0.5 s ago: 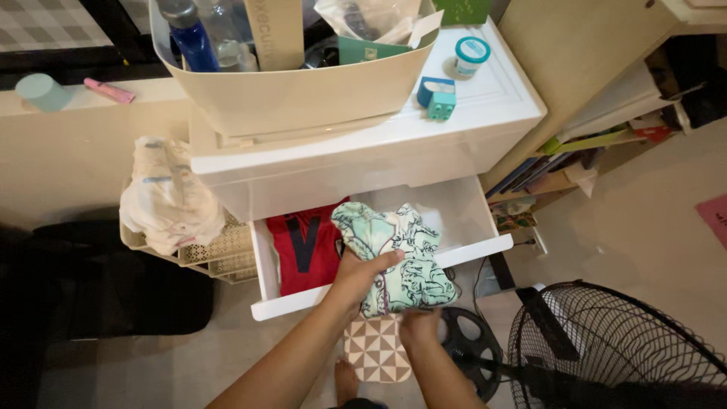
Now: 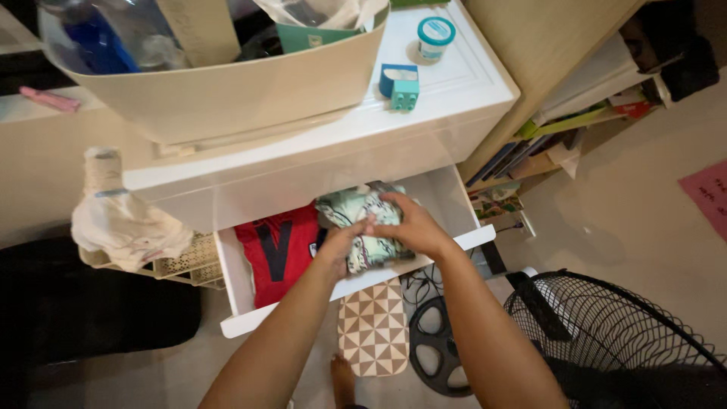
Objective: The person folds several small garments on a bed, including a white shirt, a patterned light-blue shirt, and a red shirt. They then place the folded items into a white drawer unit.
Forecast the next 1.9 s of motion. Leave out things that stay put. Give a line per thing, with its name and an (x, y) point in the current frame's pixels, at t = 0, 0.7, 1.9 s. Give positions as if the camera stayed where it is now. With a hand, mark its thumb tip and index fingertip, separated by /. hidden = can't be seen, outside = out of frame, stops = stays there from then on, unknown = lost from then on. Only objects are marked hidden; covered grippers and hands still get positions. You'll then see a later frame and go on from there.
folded patterned light-blue shirt: (366, 227) (367, 201) hidden
white plastic drawer: (357, 252) (359, 231) (341, 272)
left hand: (372, 217)/(374, 214) (364, 271)/(342, 220) (288, 259)/(225, 242)
right hand: (371, 232)/(383, 197) (394, 256)/(402, 203) (369, 220)/(420, 182)

